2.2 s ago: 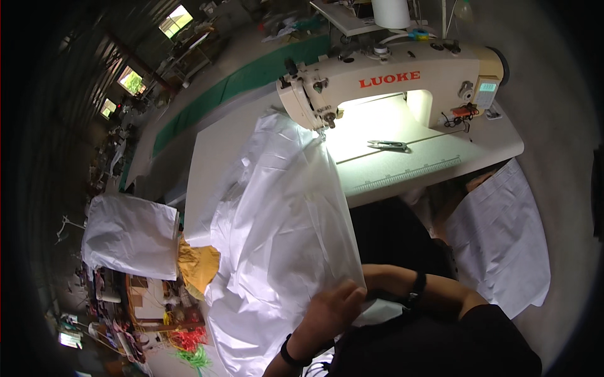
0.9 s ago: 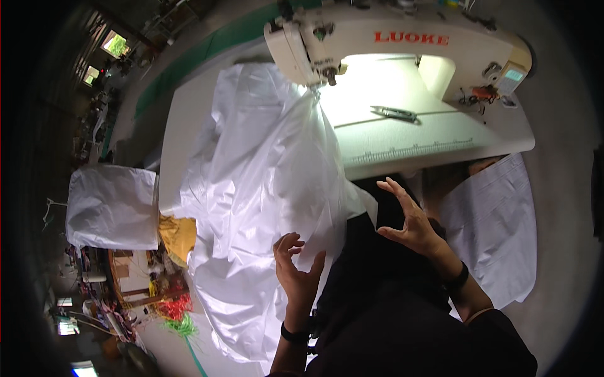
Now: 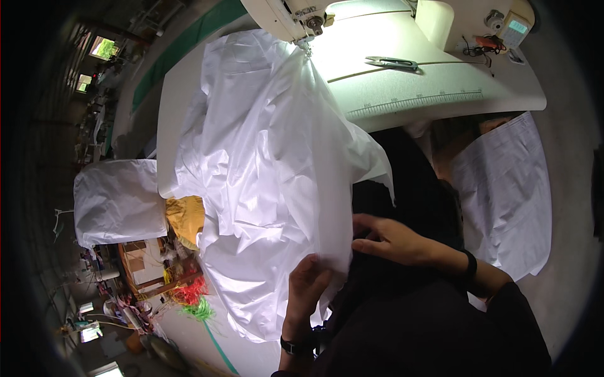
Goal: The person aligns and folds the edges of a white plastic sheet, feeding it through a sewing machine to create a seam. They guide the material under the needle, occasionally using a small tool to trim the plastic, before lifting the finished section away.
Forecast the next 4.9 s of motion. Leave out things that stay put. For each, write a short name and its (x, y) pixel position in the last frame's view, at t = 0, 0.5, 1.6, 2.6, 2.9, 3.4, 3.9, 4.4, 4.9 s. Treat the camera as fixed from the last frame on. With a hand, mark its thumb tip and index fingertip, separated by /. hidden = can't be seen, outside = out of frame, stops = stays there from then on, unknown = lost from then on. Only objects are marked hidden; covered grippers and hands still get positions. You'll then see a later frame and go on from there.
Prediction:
large white plastic sheet: (274, 184) (270, 181) (256, 202) (276, 187) (266, 184) (258, 172) (263, 172) (248, 161) (233, 155)
left hand: (327, 265)/(326, 257) (334, 256)/(332, 246) (377, 253)/(372, 236) (367, 247)/(358, 242) (362, 242)/(353, 237) (356, 252)/(363, 239) (398, 249)/(407, 238) (303, 211)/(302, 200) (321, 220)/(328, 208)
right hand: (354, 247)/(353, 235) (384, 203)/(404, 159) (396, 231)/(393, 213) (387, 233)/(397, 236) (373, 230)/(368, 223) (346, 147)/(346, 116) (351, 148)/(341, 117) (348, 153)/(339, 123) (326, 102)/(317, 81)

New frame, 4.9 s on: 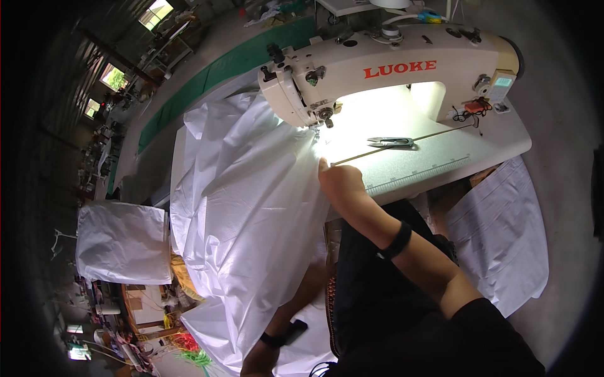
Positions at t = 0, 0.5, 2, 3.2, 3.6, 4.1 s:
large white plastic sheet: (250, 226) (248, 228) (251, 221) (231, 244) (196, 231) (249, 245)
left hand: (330, 283)/(336, 273) (312, 227)/(319, 202) (300, 215)/(314, 192) (220, 293)/(206, 282) (151, 237)/(138, 226) (156, 228)/(143, 215)
right hand: (332, 178)/(324, 158) (330, 173)/(325, 154) (336, 119)/(335, 122) (262, 242)/(260, 236) (264, 236)/(260, 229) (390, 299)/(380, 298)

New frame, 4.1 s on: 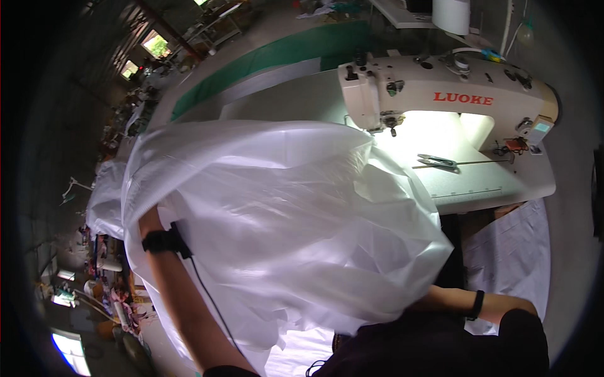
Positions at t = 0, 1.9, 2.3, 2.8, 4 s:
large white plastic sheet: (283, 231) (309, 251) (324, 252) (307, 252) (293, 263)
left hand: (187, 196)/(175, 181) (312, 242)/(322, 233) (313, 221)/(329, 209) (289, 182)/(286, 164) (240, 247)/(239, 228)
right hand: (401, 309)/(393, 306) (393, 292)/(398, 291) (377, 169)/(381, 165) (363, 315)/(350, 304) (315, 264)/(317, 260)

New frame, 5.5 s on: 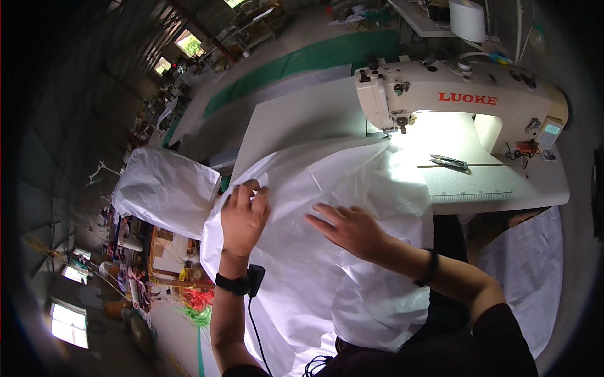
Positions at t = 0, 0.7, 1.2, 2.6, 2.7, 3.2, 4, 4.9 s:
large white plastic sheet: (316, 245) (336, 237) (332, 234) (308, 241) (309, 240) (321, 229) (327, 229) (327, 230)
left hand: (259, 203)/(263, 191) (368, 263)/(367, 257) (390, 255)/(394, 253) (394, 175)/(396, 159) (392, 174)/(395, 157) (392, 172)/(393, 158) (390, 173)/(393, 156) (393, 170)/(394, 153)
right hand: (328, 230)/(325, 223) (400, 278)/(399, 271) (407, 264)/(412, 265) (416, 245)/(418, 249) (432, 219)/(434, 215) (427, 161)/(426, 151) (404, 143)/(406, 143) (409, 170)/(416, 168)

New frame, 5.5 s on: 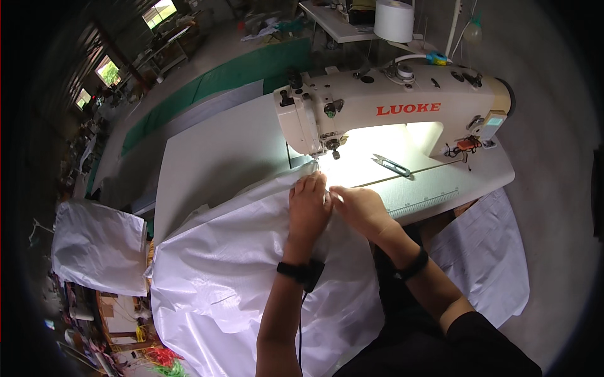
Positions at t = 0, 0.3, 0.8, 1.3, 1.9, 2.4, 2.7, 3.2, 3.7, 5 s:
large white plastic sheet: (269, 273) (268, 271) (263, 273) (266, 268) (264, 274) (266, 271) (271, 271) (275, 281) (249, 291) (284, 290)
left hand: (328, 195)/(323, 175) (324, 195)/(319, 176) (321, 199)/(323, 179) (320, 200)/(324, 182) (317, 194)/(320, 180) (311, 182)/(315, 172) (327, 249)/(330, 231) (294, 313)/(288, 303) (266, 295)/(252, 284) (346, 340)/(350, 332)
right hand: (337, 199)/(335, 193) (335, 191)/(341, 189) (337, 196)/(335, 191) (332, 184)/(324, 169) (336, 208)/(329, 191) (327, 193)/(322, 178) (343, 204)/(340, 185) (382, 304)/(384, 303) (347, 295)/(344, 295) (340, 346)/(328, 343)

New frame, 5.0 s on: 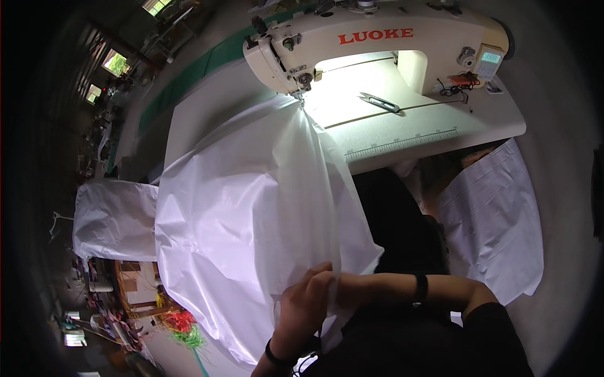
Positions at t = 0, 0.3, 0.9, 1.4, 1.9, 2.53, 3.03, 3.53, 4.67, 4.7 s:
large white plastic sheet: (264, 226) (260, 223) (254, 223) (242, 212) (237, 196) (240, 216) (249, 222) (261, 215) (252, 215) (251, 215)
left hand: (325, 285)/(327, 275) (325, 291)/(329, 277) (337, 290)/(336, 281) (334, 278)/(337, 277) (307, 207)/(313, 206) (294, 273)/(292, 266) (283, 246)/(260, 240) (300, 238)/(296, 234) (284, 282)/(281, 279) (280, 279)/(278, 277)
right hand: (322, 293)/(311, 290) (376, 262)/(382, 236) (353, 316)/(356, 311) (332, 178)/(330, 166) (321, 159)/(318, 137) (323, 279)/(321, 237) (431, 260)/(430, 252) (464, 222)/(467, 208) (340, 238)/(340, 236) (334, 237)/(333, 234)

